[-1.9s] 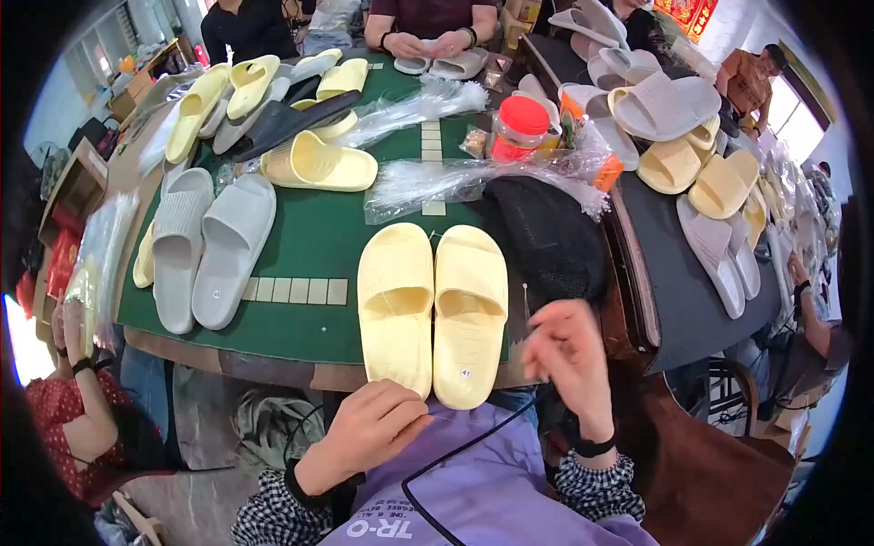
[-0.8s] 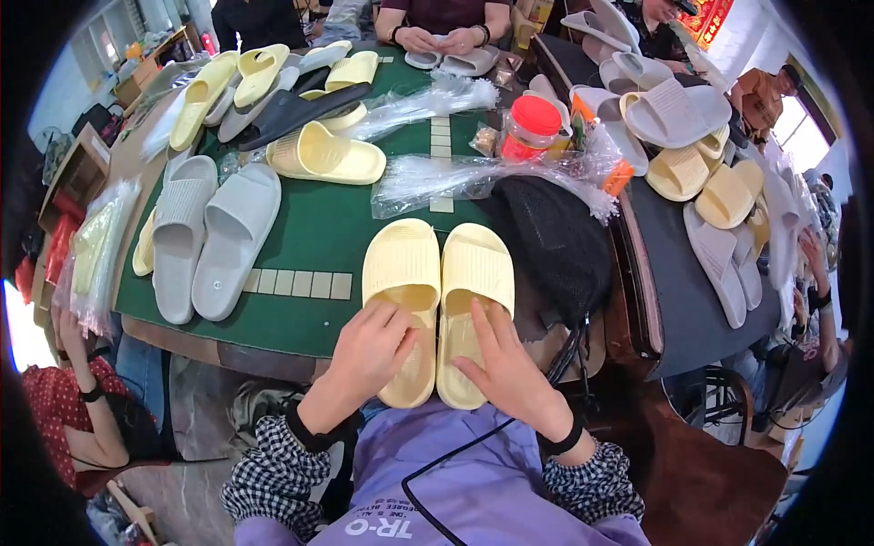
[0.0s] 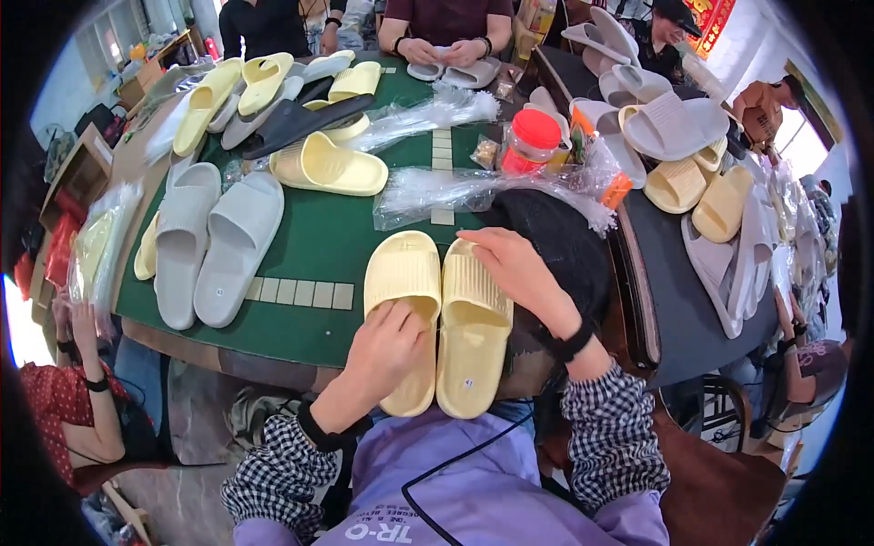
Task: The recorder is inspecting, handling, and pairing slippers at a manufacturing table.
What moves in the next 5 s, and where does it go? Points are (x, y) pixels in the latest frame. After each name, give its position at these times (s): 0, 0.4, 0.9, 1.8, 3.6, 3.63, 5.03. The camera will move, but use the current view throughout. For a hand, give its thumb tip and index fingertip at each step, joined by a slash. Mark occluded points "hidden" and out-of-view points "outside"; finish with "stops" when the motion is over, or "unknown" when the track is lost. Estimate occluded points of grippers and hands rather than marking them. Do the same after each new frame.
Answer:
thin clear plastic tie: hidden hidden (425, 247) (442, 240) stops
left hand: (422, 337)/(416, 329) (428, 338)/(420, 308) (452, 335)/(425, 305) (421, 326)/(414, 313) (434, 247)/(436, 241) stops
right hand: (476, 245)/(469, 237) (466, 231)/(462, 230) (431, 241)/(426, 239) (457, 236)/(454, 233) (464, 238)/(467, 228) (464, 239)/(467, 229) (455, 245)/(450, 237)

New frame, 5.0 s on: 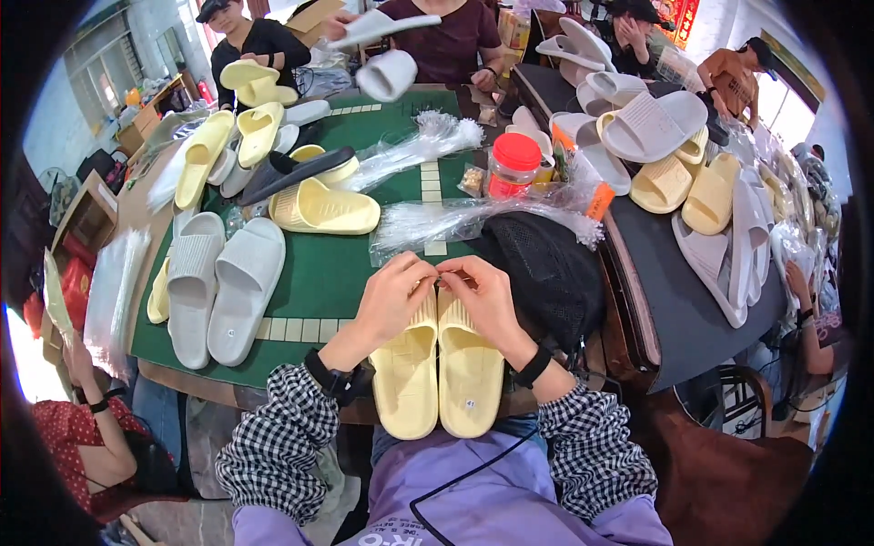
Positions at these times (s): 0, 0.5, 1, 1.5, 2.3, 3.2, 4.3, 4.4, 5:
yellow slipper, left foot: (406, 345) (406, 345) (406, 345) (406, 345) (406, 345) (401, 340) (399, 337) (398, 339) (235, 308)
yellow slipper, right foot: (470, 347) (470, 347) (470, 347) (470, 347) (470, 347) (474, 347) (470, 347) (467, 348) (307, 310)
thin clear plastic tie: (437, 274) (436, 277) (439, 276) (436, 277) (443, 272) (530, 273) hidden hidden hidden
left hand: (429, 279)/(430, 273) (428, 280)/(430, 273) (427, 280)/(428, 274) (430, 284)/(430, 278) (417, 298)/(428, 275) (451, 394)/(451, 356) (434, 380)/(441, 344) (431, 380)/(440, 346) (297, 328)/(286, 305)
right hand: (448, 274)/(443, 266) (444, 278)/(443, 270) (449, 273)/(455, 268) (443, 278)/(447, 270) (463, 261)/(463, 249) (619, 237)/(603, 230) (773, 230)/(775, 213) (778, 234)/(782, 213) (818, 272)/(818, 231)

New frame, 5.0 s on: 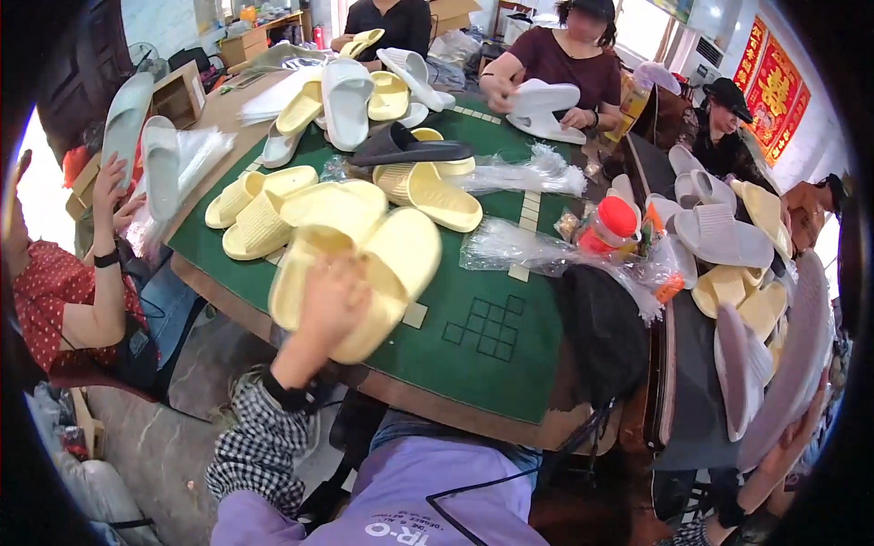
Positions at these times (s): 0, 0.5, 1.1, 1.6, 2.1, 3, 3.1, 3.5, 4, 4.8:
yellow slipper, left foot: (322, 248) (262, 203) stops
yellow slipper, right foot: (389, 280) (312, 231) (301, 228) stops
light grey slipper, left foot: (740, 366) (608, 329) (455, 345) (434, 334) (454, 349) (460, 353) (467, 357) (482, 363) (495, 366) (495, 366)
light grey slipper, right foot: (792, 358) (658, 294) (513, 319) (492, 351) (512, 360) (577, 361) stops
thin clear plastic tie: hidden hidden hidden hidden hidden hidden (616, 307) (600, 279) (578, 290) (500, 340)
left hand: (365, 292)/(363, 266) (315, 270)/(305, 231) (372, 311)/(365, 276) (398, 333)/(389, 287) (416, 352)/(420, 307) (420, 360)/(427, 312) (427, 365)/(436, 317) (443, 367)/(452, 326) (529, 344)/(561, 299) (410, 294)/(433, 276)
right hand: (815, 408)/(827, 374) (713, 337)/(706, 299) (541, 357)/(535, 332) (514, 386)/(535, 378) (533, 396)/(549, 399) (675, 324)/(688, 304) (658, 333)/(663, 321) (641, 319)/(653, 298) (629, 336)/(628, 317) (596, 382)/(579, 370)

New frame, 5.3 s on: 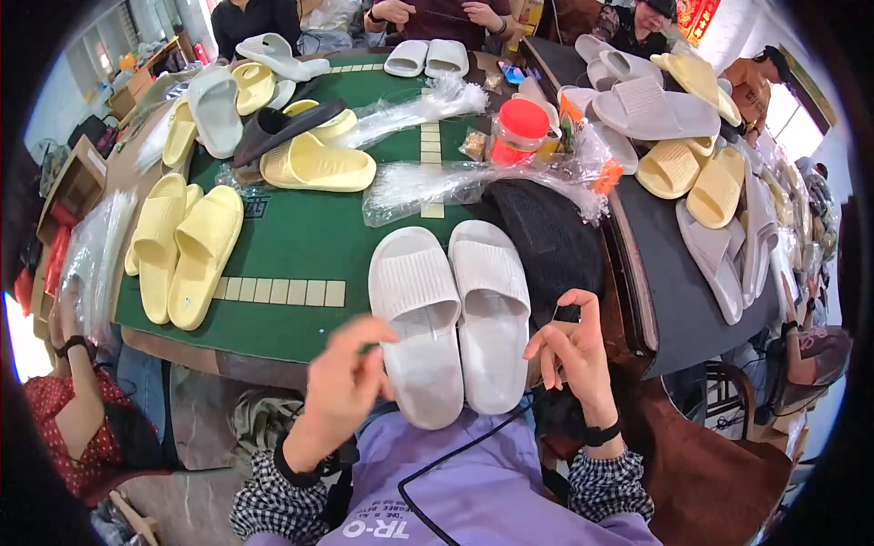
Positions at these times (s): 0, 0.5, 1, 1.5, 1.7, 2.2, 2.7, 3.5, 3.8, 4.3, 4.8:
light grey slipper, left foot: (415, 325) (416, 321) (415, 321) (415, 320) (414, 317) (417, 318) (416, 318) (403, 331) (392, 317) (396, 323) (396, 323)
light grey slipper, right foot: (490, 314) (490, 311) (488, 305) (489, 305) (489, 305) (490, 308) (489, 310) (472, 322) stops
thin clear plastic tie: (457, 325) hidden hidden hidden hidden hidden (433, 232) (447, 243) (441, 240) (434, 248) (436, 239)
left hand: (377, 351)/(385, 324) (447, 364)/(427, 312) (480, 369)/(444, 288) (469, 340)/(439, 301) (469, 326)/(437, 304) (474, 322)/(438, 318) (476, 321)/(440, 315) (438, 361)/(439, 332) (425, 335)/(422, 297) (426, 260)/(430, 248) (417, 244)/(418, 241)
right hand: (550, 326)/(560, 302) (494, 323)/(489, 307) (465, 294)/(469, 289) (471, 298)/(472, 289) (474, 320)/(475, 290) (459, 216)/(468, 213) (440, 224)/(439, 224) (471, 235)/(470, 232) (461, 242)/(459, 238) (447, 249)/(443, 243) (460, 236)/(454, 227)

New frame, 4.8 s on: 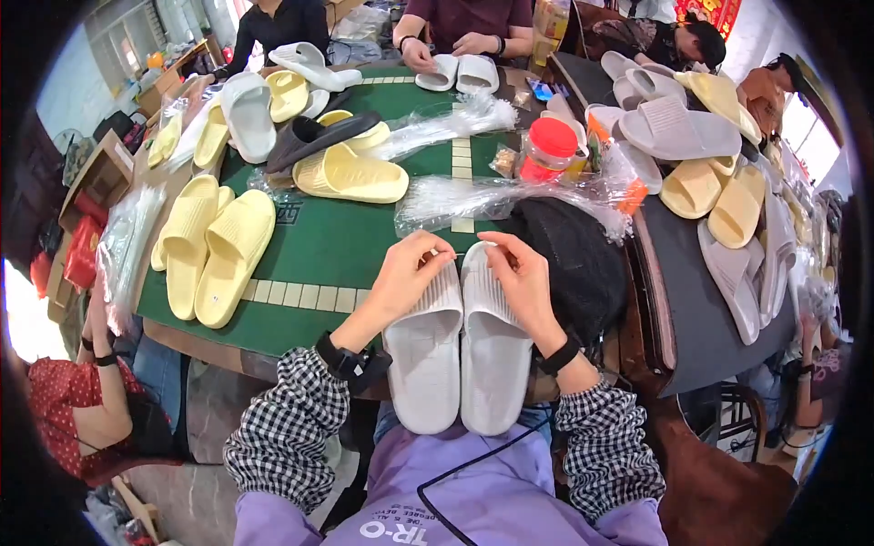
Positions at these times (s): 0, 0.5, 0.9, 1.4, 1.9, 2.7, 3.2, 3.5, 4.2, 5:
light grey slipper, left foot: (423, 333) (423, 333) (423, 333) (423, 333) (423, 333) (424, 325) (390, 316) (291, 274) (250, 261) (211, 251)
light grey slipper, right foot: (496, 336) (496, 336) (496, 336) (496, 336) (496, 336) (496, 336) (470, 329) (356, 306) (311, 269) (265, 268)
light grey slipper, left foot: hidden hidden hidden hidden hidden hidden hidden hidden (777, 121) (624, 219)
light grey slipper, right foot: (679, 131) (679, 131) (679, 131) (679, 131) (679, 131) (679, 131) (679, 131) (681, 136) (724, 116) (479, 258)
left hand: (447, 257)/(448, 254) (452, 262)/(453, 257) (452, 264)/(454, 259) (455, 266)/(457, 260) (455, 268)/(455, 264) (439, 363)/(456, 332) (429, 354)/(429, 323) (329, 316)/(323, 295) (292, 279)/(276, 248) (309, 295)/(292, 262)
right hand: (489, 251)/(484, 242) (478, 261)/(478, 254) (474, 264)/(476, 257) (474, 267)/(476, 259) (468, 270)/(474, 266) (553, 240)/(554, 221) (679, 140)/(694, 123) (680, 132)/(688, 139) (810, 150)/(804, 134) (520, 274)/(517, 264)

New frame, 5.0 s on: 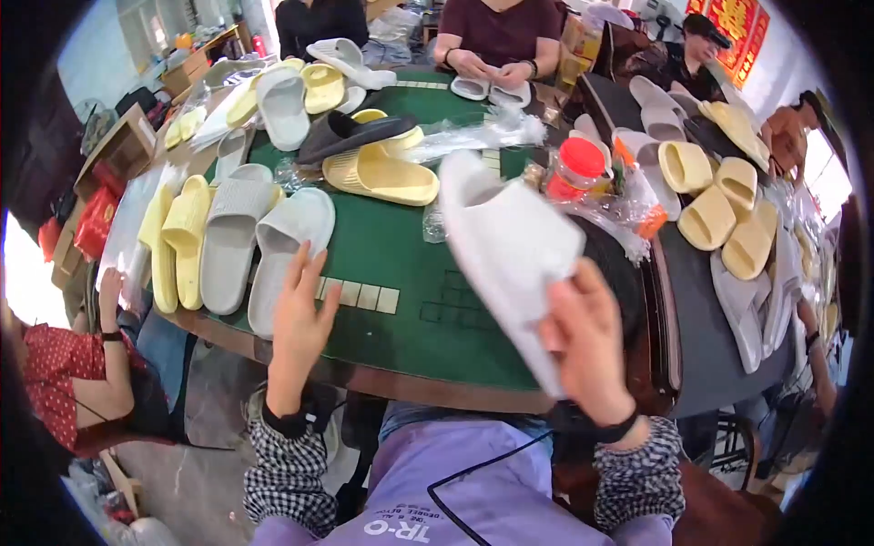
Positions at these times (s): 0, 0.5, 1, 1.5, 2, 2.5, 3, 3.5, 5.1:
light grey slipper, left foot: (656, 237) (436, 325) (389, 314) (414, 316) (422, 321) (429, 323) (429, 324) (430, 323) (438, 322)
light grey slipper, right foot: (512, 266) (522, 305) (500, 318) (486, 326) (495, 331) (503, 337) stops
thin clear plastic tie: hidden hidden hidden hidden hidden hidden hidden (644, 242) (523, 396)
left hand: (333, 288)/(319, 254) (401, 340)/(374, 283) (362, 315)/(349, 280) (385, 317)/(375, 285) (393, 322)/(383, 288) (401, 327)/(389, 290) (405, 329)/(388, 294) (407, 329)/(391, 293) (451, 388)/(458, 379)
right hand: (550, 284)/(548, 275) (550, 334)/(554, 300) (510, 370)/(525, 329) (497, 381)/(510, 342) (507, 386)/(517, 351) (531, 394)/(533, 356) (658, 255)/(670, 237) (654, 246)/(657, 248) (737, 404)/(726, 420)

